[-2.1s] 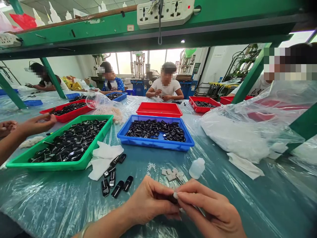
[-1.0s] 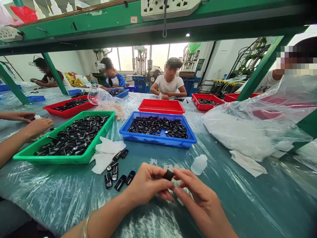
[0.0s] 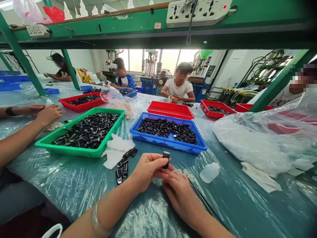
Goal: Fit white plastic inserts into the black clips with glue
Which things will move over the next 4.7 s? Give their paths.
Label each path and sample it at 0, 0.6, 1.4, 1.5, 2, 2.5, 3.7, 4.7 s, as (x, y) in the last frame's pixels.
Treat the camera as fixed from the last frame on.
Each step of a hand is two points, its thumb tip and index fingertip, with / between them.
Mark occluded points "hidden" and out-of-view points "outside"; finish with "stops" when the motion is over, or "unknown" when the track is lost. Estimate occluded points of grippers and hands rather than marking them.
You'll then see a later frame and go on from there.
black plastic clip: (166, 160) (185, 188) (183, 186) (183, 186) (183, 187) (182, 179) (159, 152) hidden
small white plastic insert: (166, 153) (188, 184) (185, 180) (185, 180) (184, 182) (183, 173) (159, 147) hidden
left hand: (171, 157)/(173, 161) (193, 197)/(194, 198) (190, 194)/(191, 199) (190, 195)/(191, 199) (187, 194)/(189, 201) (188, 190)/(192, 191) (164, 154)/(164, 155) (136, 149)/(138, 149)
right hand: (167, 180)/(162, 185) (193, 184)/(189, 186) (191, 186)/(184, 182) (191, 185)/(185, 182) (189, 187)/(184, 184) (188, 189)/(185, 172) (186, 185)/(182, 168) (182, 188)/(177, 174)

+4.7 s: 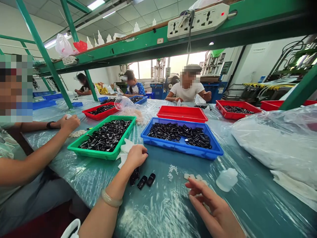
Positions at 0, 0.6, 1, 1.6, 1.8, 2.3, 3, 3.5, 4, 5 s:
black plastic clip: hidden (168, 168) (185, 190) (191, 182) (187, 180) (183, 178) (192, 191) (193, 193) (194, 197) (196, 204)
translucent glue bottle: (226, 180) (226, 180) (226, 180) (226, 180) (226, 180) (226, 180) (218, 179) (214, 182) (212, 185) (208, 193)
left hand: (147, 153)/(148, 153) (165, 170)/(172, 169) (181, 191)/(187, 186) (195, 184)/(194, 187) (192, 178)/(191, 190) (189, 176)/(187, 186) (197, 199)/(197, 199) (192, 184)/(196, 200) (200, 200)/(200, 209) (201, 210)/(199, 219)
right hand: (192, 193)/(187, 178) (192, 193)/(182, 179) (192, 192)/(187, 191) (193, 190)/(192, 187) (197, 184)/(190, 188) (217, 171)/(250, 160) (212, 180)/(208, 167) (218, 182)/(204, 167) (224, 185)/(202, 168) (219, 186)/(200, 178)

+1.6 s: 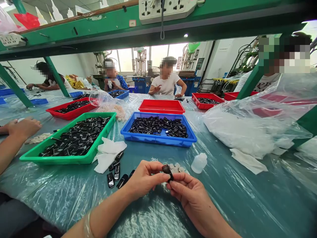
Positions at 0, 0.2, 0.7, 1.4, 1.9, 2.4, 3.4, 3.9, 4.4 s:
black plastic clip: (168, 173) (164, 172) (161, 170) (169, 181) (170, 183) (171, 186) (172, 193) stops
translucent glue bottle: (199, 163) (199, 163) (199, 163) (191, 165) (188, 168) (186, 171) (183, 180) (183, 181) (184, 182)
left hand: (171, 174)/(171, 177) (168, 169)/(169, 180) (166, 167)/(165, 177) (173, 188)/(174, 187) (170, 174)/(173, 188) (175, 189)/(177, 196) (176, 198)/(175, 206) stops
right hand: (170, 181)/(170, 177) (173, 174)/(167, 179) (191, 157)/(216, 143) (187, 167)/(183, 156) (192, 168)/(180, 156) (196, 170)/(178, 157) (192, 171)/(176, 168) (192, 174)/(176, 169) (191, 175)/(177, 173)

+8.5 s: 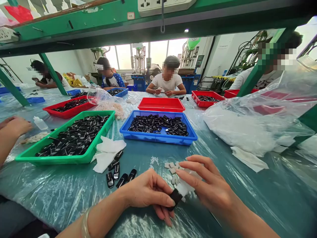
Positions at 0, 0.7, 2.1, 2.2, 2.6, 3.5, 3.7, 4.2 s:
black plastic clip: (175, 199) (175, 199) (168, 175) (168, 174) (167, 172) (172, 182) (173, 187) (172, 181)
translucent glue bottle: (187, 184) (186, 185) (200, 159) stops
left hand: (177, 205)/(175, 212) (178, 204)/(177, 211) (164, 160)/(173, 179) (164, 160)/(173, 179) (164, 159)/(172, 175) (177, 185)/(177, 191) (179, 189)/(179, 197) (176, 184)/(174, 194)
right hand: (192, 177)/(178, 174) (192, 177)/(177, 172) (192, 160)/(193, 155) (193, 159)/(197, 147) (196, 170)/(196, 177) (181, 175)/(178, 182) (178, 179)/(172, 182) (175, 181)/(170, 176)

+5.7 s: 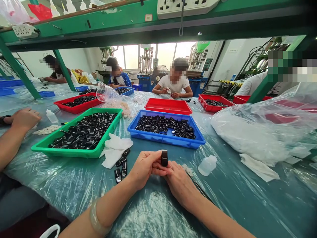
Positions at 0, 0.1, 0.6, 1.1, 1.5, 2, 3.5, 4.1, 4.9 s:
black plastic clip: (164, 158) (167, 162) (183, 191) (183, 195) (182, 195) (181, 192) (173, 170) hidden hidden
small white plastic insert: (164, 151) (167, 155) (185, 186) (185, 191) (184, 192) (184, 189) hidden hidden hidden
left hand: (166, 151)/(169, 161) (172, 161)/(173, 167) (187, 197)/(186, 203) (185, 201)/(188, 206) (183, 203)/(187, 206) (183, 198)/(184, 203) (175, 173)/(172, 178) (103, 126)/(103, 126) (147, 179)/(148, 173)
right hand: (164, 170)/(160, 173) (169, 173)/(167, 179) (186, 181)/(189, 188) (186, 190)/(183, 190) (185, 189)/(181, 190) (185, 184)/(184, 189) (184, 174)/(177, 176) (182, 177)/(176, 176) (181, 179)/(175, 179)

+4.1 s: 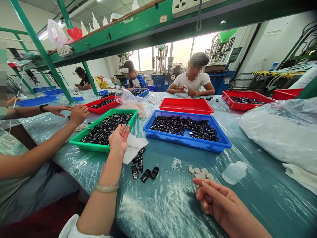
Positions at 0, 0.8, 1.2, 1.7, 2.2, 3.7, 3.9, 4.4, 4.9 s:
black plastic clip: (155, 173) (164, 173) (201, 201) (206, 186) (206, 185) (201, 175) (203, 175) (209, 188) (210, 194)
translucent glue bottle: (234, 173) (234, 173) (234, 173) (234, 173) (234, 173) (234, 173) (235, 171) (224, 181) (217, 187)
left hand: (121, 125)/(122, 125) (163, 179)/(164, 173) (194, 212)/(189, 185) (197, 177)/(193, 179) (199, 180)/(193, 191) (199, 184)/(194, 181) (200, 186)/(196, 183) (203, 200)/(202, 202) (206, 206)/(204, 209)
right hand: (201, 181)/(194, 180) (199, 183)/(192, 183) (191, 193)/(186, 192) (192, 191)/(196, 188) (193, 194)/(195, 189) (239, 167)/(267, 149) (225, 172)/(229, 159) (236, 179)/(212, 165) (227, 182)/(206, 173)

